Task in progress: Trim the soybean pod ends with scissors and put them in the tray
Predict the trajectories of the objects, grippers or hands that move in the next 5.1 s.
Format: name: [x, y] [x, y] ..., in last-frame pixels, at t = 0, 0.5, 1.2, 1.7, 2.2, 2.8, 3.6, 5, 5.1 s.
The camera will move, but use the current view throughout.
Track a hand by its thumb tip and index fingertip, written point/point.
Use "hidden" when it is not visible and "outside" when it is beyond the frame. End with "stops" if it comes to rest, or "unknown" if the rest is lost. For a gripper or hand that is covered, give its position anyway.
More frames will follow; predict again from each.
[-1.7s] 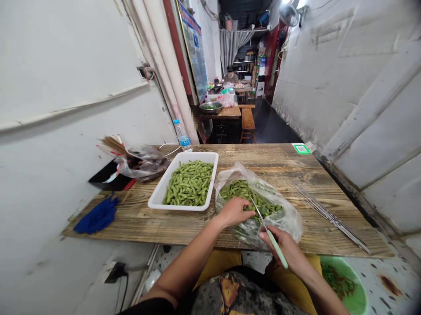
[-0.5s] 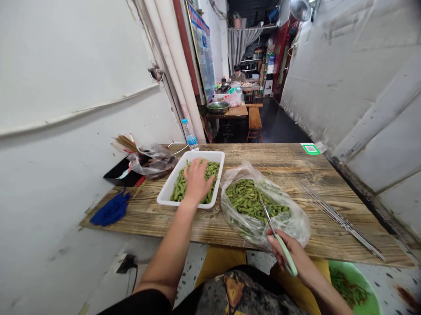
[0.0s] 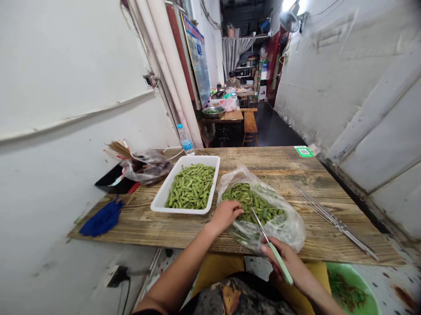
scissors with pale green handles: [270, 245] [267, 244] [267, 239] stops
left hand: [243, 211]/[243, 212] [229, 214]/[229, 210] [247, 212]/[248, 217] [255, 213]/[248, 213] [254, 210]/[247, 213] [248, 208]/[242, 212] [233, 210]/[233, 210] [251, 214]/[248, 211] [252, 210]/[247, 206]
right hand: [261, 245]/[259, 246] [258, 246]/[258, 248] [259, 239]/[254, 236] [256, 240]/[254, 238] [257, 238]/[253, 237] [256, 238]/[256, 242] [258, 240]/[255, 239] [259, 234]/[261, 245] [260, 236]/[260, 244]

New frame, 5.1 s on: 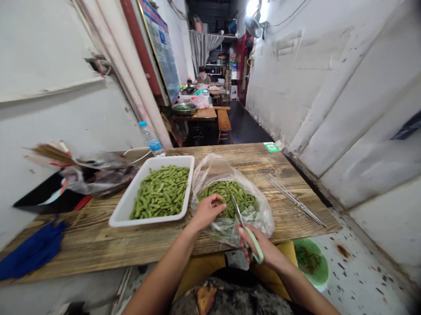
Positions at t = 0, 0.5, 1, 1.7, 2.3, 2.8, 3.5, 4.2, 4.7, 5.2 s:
scissors with pale green handles: [244, 229] [242, 227] [239, 229] [244, 224] [245, 227] [245, 226] [242, 226] [250, 211] [247, 222] [240, 223]
green soybean pod: [223, 202] [227, 205] [229, 211] [178, 188] hidden hidden hidden hidden hidden hidden
green soybean pod: hidden hidden hidden hidden [223, 197] [230, 206] [227, 204] hidden hidden hidden
left hand: [229, 205]/[224, 202] [229, 202]/[223, 204] [230, 207]/[225, 211] [188, 186]/[184, 182] [224, 198]/[226, 199] [231, 208]/[230, 208] [227, 197]/[219, 202] [175, 184]/[175, 178] [214, 194]/[214, 194] [226, 205]/[226, 204]
right hand: [238, 229]/[238, 237] [236, 225]/[235, 233] [233, 224]/[233, 241] [243, 215]/[235, 226] [240, 224]/[238, 232] [237, 226]/[236, 231] [235, 224]/[236, 237] [247, 199]/[240, 207] [245, 212]/[235, 220] [229, 227]/[235, 231]

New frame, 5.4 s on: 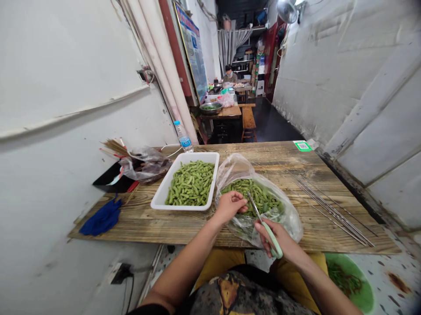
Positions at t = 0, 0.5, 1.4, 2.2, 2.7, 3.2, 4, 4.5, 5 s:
scissors with pale green handles: [262, 223] [263, 224] [282, 215] [264, 223] [264, 223] [264, 224] [302, 254] [304, 277] [271, 245]
green soybean pod: hidden hidden hidden [246, 202] [246, 200] [252, 227] [261, 276] [273, 275] [252, 222]
right hand: [254, 225]/[257, 232] [256, 221]/[257, 233] [278, 202]/[269, 207] [257, 222]/[253, 222] [256, 224]/[257, 228] [257, 221]/[257, 229] [300, 249]/[285, 240] [295, 275]/[283, 261] [263, 250]/[257, 240]

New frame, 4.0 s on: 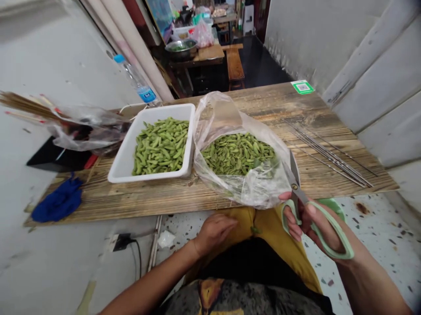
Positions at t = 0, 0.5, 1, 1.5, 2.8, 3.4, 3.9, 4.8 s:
scissors with pale green handles: [305, 208] [306, 233] [265, 203] [259, 196] [296, 177] [291, 178] [298, 177] [272, 200]
green soybean pod: [255, 230] [267, 230] [241, 180] [237, 175] hidden hidden hidden hidden
left hand: [235, 226]/[238, 224] [267, 234]/[265, 234] [242, 179]/[241, 188] [239, 176]/[240, 184] [218, 148]/[227, 149] [258, 163]/[262, 146] unknown
right hand: [303, 204]/[282, 195] [297, 233]/[279, 218] [256, 210]/[248, 200] [249, 207]/[246, 199] [294, 158]/[280, 168] [288, 162]/[273, 169] [294, 165]/[282, 169] [268, 187]/[257, 195]

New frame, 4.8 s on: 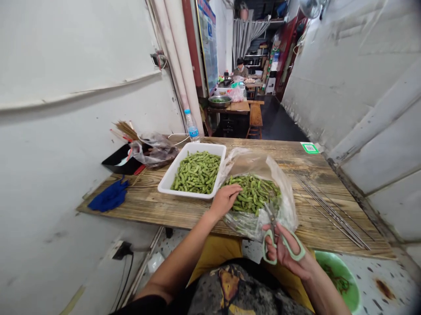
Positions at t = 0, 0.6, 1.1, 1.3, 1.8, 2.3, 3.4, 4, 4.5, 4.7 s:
scissors with pale green handles: [278, 234] [271, 217] [267, 214] [264, 214] [266, 215] [268, 218] [275, 220] [272, 223] [270, 218] [270, 216]
green soybean pod: hidden [241, 182] [245, 190] [246, 191] [244, 189] [253, 195] hidden hidden hidden hidden
left hand: [237, 192]/[243, 190] [242, 185]/[244, 185] [247, 190]/[246, 191] [248, 192]/[247, 194] [250, 191]/[248, 190] [254, 196]/[249, 206] [241, 193]/[246, 191] [245, 193]/[244, 190] [253, 197]/[247, 196] [253, 198]/[248, 196]
right hand: [276, 224]/[267, 229] [263, 215]/[258, 216] [256, 216]/[256, 217] [255, 217]/[255, 219] [258, 217]/[257, 218] [260, 220]/[258, 211] [268, 216]/[267, 224] [265, 221]/[262, 226] [263, 216]/[258, 220] [264, 216]/[259, 220]

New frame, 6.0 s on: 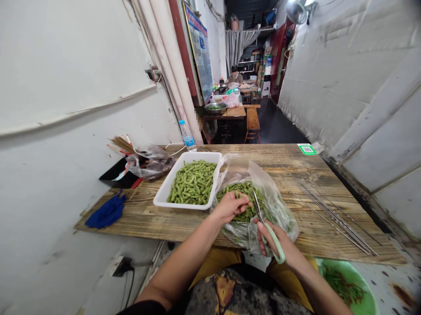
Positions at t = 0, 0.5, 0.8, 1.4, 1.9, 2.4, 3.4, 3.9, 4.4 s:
scissors with pale green handles: [264, 226] [270, 227] [272, 229] [271, 231] [266, 228] [268, 222] [271, 232] [267, 230] [262, 232]
small handful of green soybean pods: [243, 199] [239, 196] [244, 203] [246, 192] [240, 191] [241, 199] [243, 209] [241, 204] [239, 205]
left hand: [252, 198]/[250, 204] [239, 192]/[239, 191] [248, 204]/[246, 205] [253, 197]/[250, 197] [251, 194]/[246, 195] [252, 201]/[250, 204] [248, 208]/[249, 208] [250, 204]/[249, 208] [249, 207]/[246, 211]
right hand: [257, 224]/[252, 228] [261, 224]/[258, 223] [264, 228]/[260, 226] [263, 230]/[259, 231] [259, 228]/[255, 228] [260, 220]/[260, 227] [262, 231]/[259, 231] [259, 233]/[255, 226] [253, 237]/[253, 237]

